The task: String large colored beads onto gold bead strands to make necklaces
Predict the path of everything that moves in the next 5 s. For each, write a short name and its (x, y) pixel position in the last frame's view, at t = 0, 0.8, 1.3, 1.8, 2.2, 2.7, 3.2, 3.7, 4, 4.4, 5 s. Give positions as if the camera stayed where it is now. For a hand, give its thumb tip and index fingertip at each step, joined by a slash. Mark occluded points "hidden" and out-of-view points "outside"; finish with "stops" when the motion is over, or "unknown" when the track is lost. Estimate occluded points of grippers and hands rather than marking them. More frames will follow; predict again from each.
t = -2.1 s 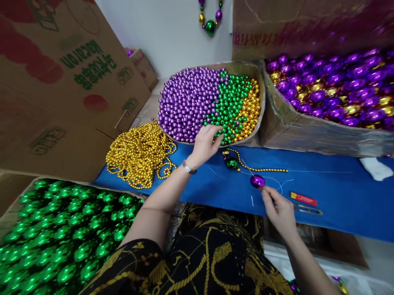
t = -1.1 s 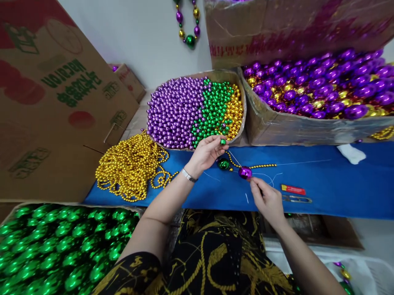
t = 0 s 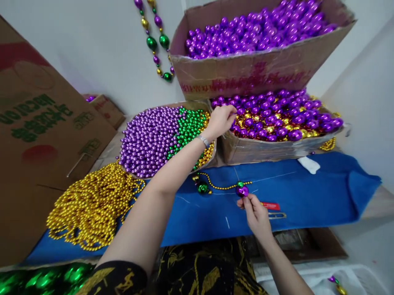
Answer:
long beading needle with thread: (239, 181) (239, 178) (220, 186) (217, 189) (220, 194) (220, 194) (220, 195) (221, 196) (221, 196) (221, 196) (223, 193)
large purple bead: (243, 192) (243, 191) (227, 198) stops
small green bead: (240, 184) (241, 183) (222, 190) (219, 191) (219, 193) (219, 193) (219, 195) (221, 196) (221, 196) (221, 196) (223, 193)
large gold bead: hidden (223, 139) (201, 170) (201, 177) (205, 186) (204, 187) (204, 186) (204, 186) (204, 186) (204, 186) (219, 185)
left hand: (234, 115)/(237, 115) (220, 136)/(223, 133) (199, 169)/(202, 161) (204, 182)/(205, 167) (208, 192)/(206, 175) (207, 194)/(205, 179) (207, 194)/(205, 179) (205, 189)/(205, 178) (205, 190)/(205, 179) (204, 190)/(206, 177) (198, 150)/(201, 148)
right hand: (244, 198)/(240, 201) (244, 201)/(241, 201) (232, 209)/(229, 208) (230, 209)/(228, 207) (230, 208)/(228, 208) (231, 210)/(228, 205) (230, 209)/(228, 205) (231, 211)/(229, 209) (231, 210)/(229, 207) (231, 210)/(229, 208) (230, 207)/(229, 207)

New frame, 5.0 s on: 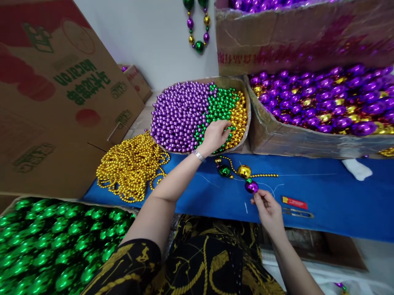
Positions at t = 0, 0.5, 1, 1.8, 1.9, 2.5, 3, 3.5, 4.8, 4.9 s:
long beading needle with thread: (249, 180) (247, 176) (245, 177) (245, 181) (246, 181) (246, 167) (237, 165) (218, 180) stops
large purple bead: (251, 187) (251, 184) (250, 185) (243, 192) (243, 192) (238, 191) (237, 189) hidden hidden hidden
large gold bead: (244, 171) (242, 168) (240, 169) (241, 186) (241, 186) (236, 185) (232, 183) (230, 202) (235, 201) (235, 201)
small purple bead: hidden (234, 147) (232, 157) (239, 184) (239, 184) (241, 185) (234, 188) (227, 192) (231, 191) (231, 191)
left hand: (229, 132)/(231, 130) (235, 144)/(236, 143) (232, 155)/(234, 152) (242, 179)/(242, 180) (243, 179)/(243, 179) (116, 207)/(102, 217) (100, 213)/(89, 215) (189, 165)/(197, 158) (190, 168)/(196, 156) (191, 168)/(196, 156)
right hand: (255, 195)/(253, 194) (256, 193)/(254, 192) (255, 194)/(253, 192) (249, 192)/(247, 185) (250, 191)/(248, 183) (246, 180)/(241, 177) (239, 184)/(234, 179) (232, 199)/(226, 192) (236, 197)/(231, 190) (236, 197)/(231, 190)

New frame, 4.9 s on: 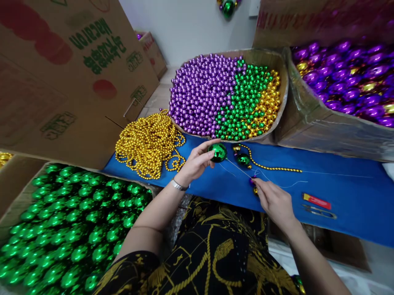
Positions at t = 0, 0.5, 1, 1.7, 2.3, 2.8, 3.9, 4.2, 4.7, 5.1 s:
long beading needle with thread: (240, 168) (246, 177) (246, 178) (273, 157) (287, 153) (273, 150) (256, 158) (256, 160) (259, 175) (254, 176)
large purple bead: hidden hidden hidden hidden hidden hidden hidden hidden (265, 185) (252, 176)
large gold bead: (255, 191) (251, 191) (251, 192) (259, 181) (270, 184) (272, 186) (266, 186) (266, 189) (254, 187) (240, 177)
small purple bead: (252, 181) (252, 189) (257, 185) (264, 180) hidden hidden hidden hidden hidden hidden
extra-large green bead: (218, 152) (234, 169) (237, 171) (272, 163) (281, 165) (273, 163) (261, 168) (261, 168) (238, 179) (245, 187)
small gold bead: hidden hidden hidden hidden hidden (267, 125) (247, 140) (249, 147) hidden hidden
left hand: (216, 152)/(220, 141) (237, 179)/(236, 159) (240, 183)/(240, 162) (240, 133)/(242, 132) (265, 118)/(269, 115) (267, 123)/(267, 122) (246, 140)/(247, 136) (249, 147)/(249, 142) (252, 179)/(255, 179) (257, 182)/(261, 163)
right hand: (258, 188)/(252, 180) (255, 187)/(248, 181) (254, 187)/(247, 182) (270, 177)/(265, 181) (284, 178)/(278, 183) (283, 178)/(277, 179) (272, 184)/(265, 178) (270, 184)/(264, 178) (261, 186)/(256, 175) (256, 182)/(249, 178)

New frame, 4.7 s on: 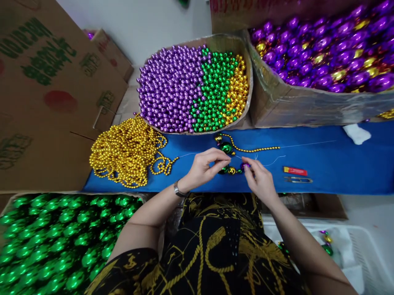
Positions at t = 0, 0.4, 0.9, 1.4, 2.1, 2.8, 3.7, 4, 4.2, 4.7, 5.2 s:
long beading needle with thread: (237, 158) (234, 160) (364, 139) outside (311, 144) (245, 153) (244, 154) (245, 156) (242, 149) (238, 158) (235, 157)
large purple bead: (245, 166) (233, 161) (220, 155) (209, 150) hidden hidden hidden hidden (210, 150) hidden hidden
large gold bead: (232, 170) (220, 164) (209, 159) (201, 155) hidden hidden hidden hidden hidden hidden (196, 153)
extra-large green bead: (222, 167) (231, 173) hidden hidden (204, 168) (204, 168) (204, 168) (204, 168) (204, 168) hidden hidden
large purple bead: hidden hidden hidden hidden (337, 73) (227, 135) (228, 139) (231, 142) (217, 130) (217, 136) (222, 139)
left hand: (229, 164)/(233, 163) (234, 165)/(235, 146) (229, 166)/(233, 162) (234, 166)/(229, 156) (332, 83)/(341, 71) (228, 134)/(230, 127) (234, 146)/(232, 131) (237, 149)/(233, 133) (222, 131)/(222, 124) (213, 127)/(219, 134) (219, 132)/(221, 134)
right hand: (242, 168)/(237, 160) (237, 166)/(230, 163) (341, 150)/(331, 146) (390, 149)/(377, 142) (301, 163)/(295, 156) (260, 171)/(253, 164) (256, 170)/(250, 162) (254, 169)/(248, 162) (255, 169)/(249, 161) (250, 174)/(244, 167) (247, 171)/(242, 166)

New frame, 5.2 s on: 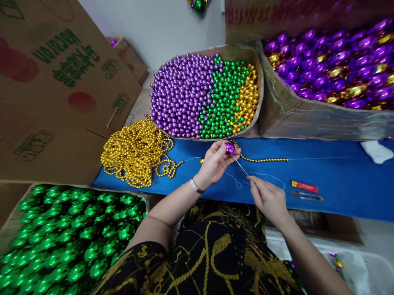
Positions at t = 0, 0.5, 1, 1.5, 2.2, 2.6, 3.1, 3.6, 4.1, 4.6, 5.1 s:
large purple bead: (229, 148) (233, 153) (234, 155) (228, 148) (230, 156) (230, 155) (231, 155) (235, 158) (233, 156) (227, 148) (225, 148)
left hand: (226, 142)/(229, 143) (230, 153)/(234, 146) (231, 158)/(235, 148) (225, 147)/(228, 138) (231, 161)/(232, 147) (232, 162)/(232, 148) (233, 159)/(234, 146) (237, 166)/(239, 150) (235, 162)/(237, 148) (229, 151)/(230, 140) (228, 155)/(232, 143)
right hand: (253, 183)/(248, 177) (254, 182)/(249, 176) (255, 182)/(250, 176) (250, 176)/(245, 170) (253, 180)/(247, 173) (252, 179)/(246, 173) (254, 179)/(248, 173) (255, 181)/(250, 176) (254, 182)/(248, 177) (256, 183)/(250, 176) (263, 183)/(255, 174)

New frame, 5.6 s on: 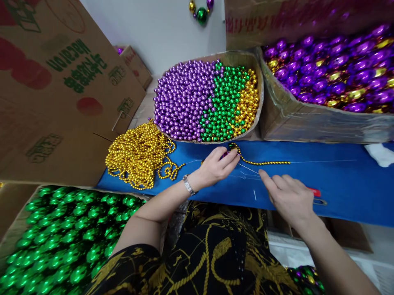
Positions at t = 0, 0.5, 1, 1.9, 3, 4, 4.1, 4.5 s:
long beading needle with thread: (249, 169) (253, 166) (245, 171) (248, 167) (250, 165) (280, 159) stops
large purple bead: (225, 154) (220, 148) (226, 152) (253, 174) (257, 172) (284, 168) stops
small green bead: hidden hidden hidden hidden (235, 146) (281, 162) stops
left hand: (230, 163)/(241, 160) (225, 150)/(224, 142) (224, 150)/(227, 146) (235, 154)/(237, 142) (236, 143)/(242, 143) (281, 64)/(285, 59) (276, 68)/(280, 60) (289, 61)/(294, 46)
right hand: (269, 183)/(259, 175) (268, 184)/(261, 177) (258, 189)/(252, 181) (260, 186)/(255, 180) (264, 184)/(260, 179) (288, 179)/(280, 177) (288, 179)/(280, 177) (284, 180)/(278, 176)

